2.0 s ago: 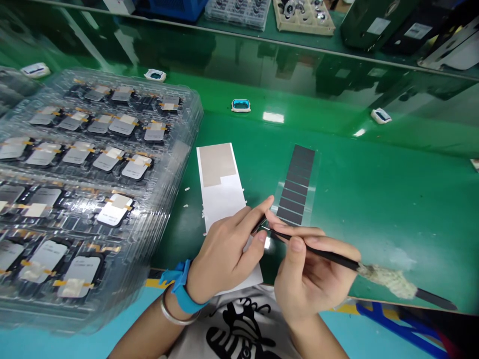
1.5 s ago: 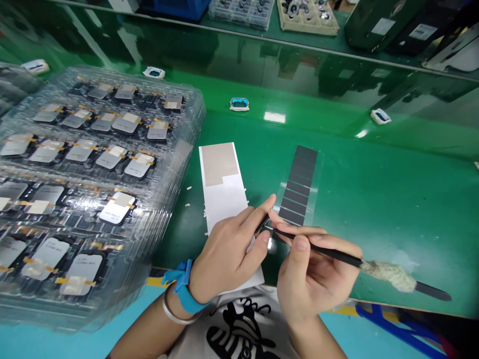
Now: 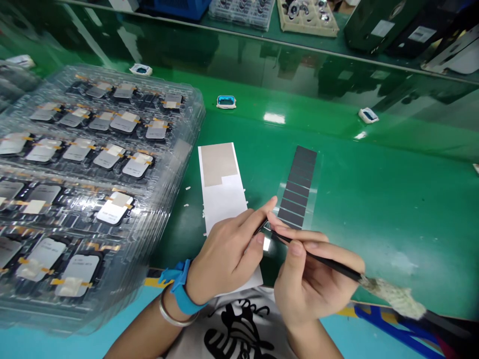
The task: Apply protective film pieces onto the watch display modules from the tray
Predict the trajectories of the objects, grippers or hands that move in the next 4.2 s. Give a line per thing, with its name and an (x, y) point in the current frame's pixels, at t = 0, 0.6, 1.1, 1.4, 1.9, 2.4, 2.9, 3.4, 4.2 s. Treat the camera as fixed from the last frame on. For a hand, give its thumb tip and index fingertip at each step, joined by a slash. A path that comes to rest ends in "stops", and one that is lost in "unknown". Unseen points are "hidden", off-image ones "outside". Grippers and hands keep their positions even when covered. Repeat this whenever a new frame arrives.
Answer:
black tweezers with tape wrap: (359, 278) (358, 275) (359, 271) (360, 269) (362, 265) (401, 260) (363, 251) (364, 249) (395, 267)
watch display module: (262, 225) (261, 229) (144, 280) (60, 209) (78, 208) stops
watch display module: (115, 207) (115, 207) (115, 207) (115, 207) (87, 222) (226, 346) (295, 273) (295, 272) (282, 243)
left hand: (265, 233)/(279, 199) (260, 228)/(279, 196) (128, 286)/(144, 259) (62, 201)/(72, 197) (114, 213)/(127, 205) (172, 329)/(178, 290) (288, 274)/(301, 263) (288, 275)/(301, 264) (277, 239)/(275, 242)

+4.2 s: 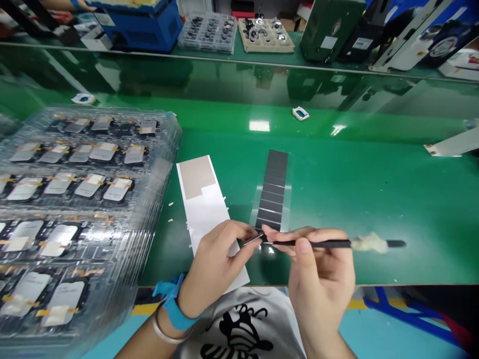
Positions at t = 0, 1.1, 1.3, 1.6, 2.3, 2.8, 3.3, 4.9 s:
black tweezers with tape wrap: (337, 243) (314, 252) (315, 251) (314, 247) (312, 244) (313, 249) (311, 250) hidden
watch display module: (252, 239) (245, 230) (245, 230) (245, 230) (245, 229) (246, 229) (246, 229) (92, 238)
left hand: (253, 238)/(252, 241) (250, 237)/(256, 204) (248, 236)/(256, 205) (247, 236)/(255, 204) (248, 234)/(255, 203) (247, 234)/(255, 204) (249, 234)/(257, 204) (99, 233)/(100, 228)
right hand: (300, 237)/(308, 239) (268, 236)/(279, 239) (269, 236)/(281, 239) (270, 235)/(282, 237) (270, 232)/(280, 235) (270, 235)/(281, 237) (267, 236)/(277, 239) unknown

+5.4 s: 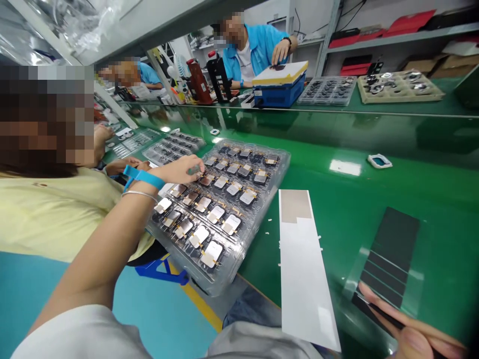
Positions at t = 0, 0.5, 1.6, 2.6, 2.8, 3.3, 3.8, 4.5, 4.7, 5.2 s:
watch display module: (195, 174) (194, 175) outside (376, 308) (367, 307) (350, 292) (352, 285) stops
left hand: (199, 177)/(201, 173) (203, 169)/(203, 165) outside (362, 304)/(362, 307) (362, 305)/(359, 308) (355, 292)/(381, 279) (359, 292)/(370, 259) (358, 292)/(369, 262) (358, 292)/(369, 262) (353, 289)/(370, 264)

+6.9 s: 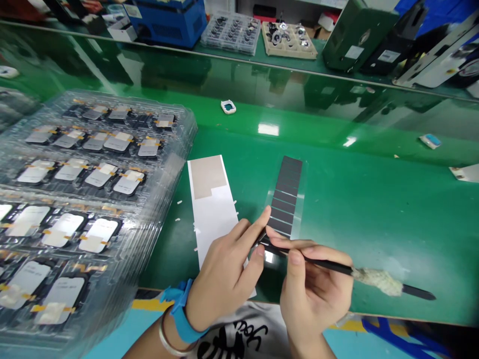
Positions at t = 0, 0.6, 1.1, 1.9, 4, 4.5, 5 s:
black tweezers with tape wrap: (346, 269) (344, 264) (341, 263) (344, 272) hidden (319, 263) (371, 261)
watch display module: (260, 237) (259, 237) (259, 237) (258, 237) outside outside outside
watch display module: (35, 172) (35, 172) (35, 172) (35, 172) (35, 172) (24, 170) (131, 311)
left hand: (261, 243)/(269, 207) (262, 243)/(270, 208) (262, 243)/(270, 208) (261, 244)/(271, 209) (8, 161)/(14, 167) (39, 177)/(52, 165) (91, 349)/(104, 314)

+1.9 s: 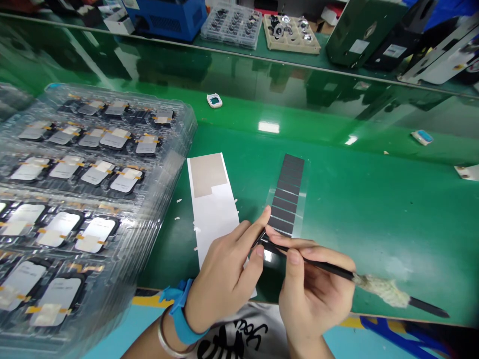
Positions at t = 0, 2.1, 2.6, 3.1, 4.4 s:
black tweezers with tape wrap: (349, 275) hidden (322, 264) (376, 263) (359, 254)
watch display module: (259, 237) outside outside outside outside
watch display module: (31, 169) (31, 169) (17, 167) (126, 317) (283, 271)
left hand: (262, 244)/(272, 208) (1, 158)/(8, 164) (34, 175)/(47, 162) (84, 357)/(96, 321) (280, 275)/(290, 270)

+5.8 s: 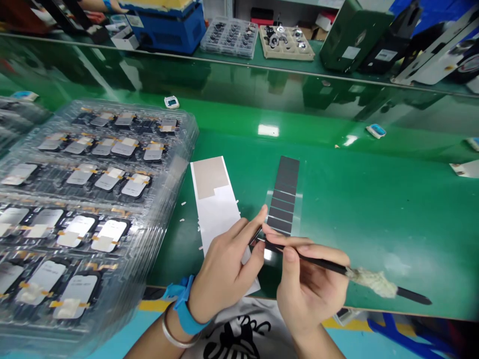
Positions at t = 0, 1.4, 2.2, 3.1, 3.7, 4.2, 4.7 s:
black tweezers with tape wrap: (342, 269) (342, 276) (342, 272) (353, 279) (333, 272) (319, 268) (340, 269)
watch display module: (255, 237) (257, 236) (256, 236) (263, 251) (44, 176) hidden hidden
watch display module: (81, 175) (81, 175) (81, 175) (81, 175) (81, 175) (77, 179) (68, 182)
left hand: (262, 240)/(270, 206) (258, 238)/(269, 206) (258, 237)/(269, 208) (258, 264)/(275, 234) (52, 166)/(59, 164) (80, 181)/(94, 172) (61, 215)/(100, 191)
right hand: (287, 248)/(302, 254) (284, 248)/(302, 253) (287, 249)/(301, 253) (301, 251)/(321, 257) unknown

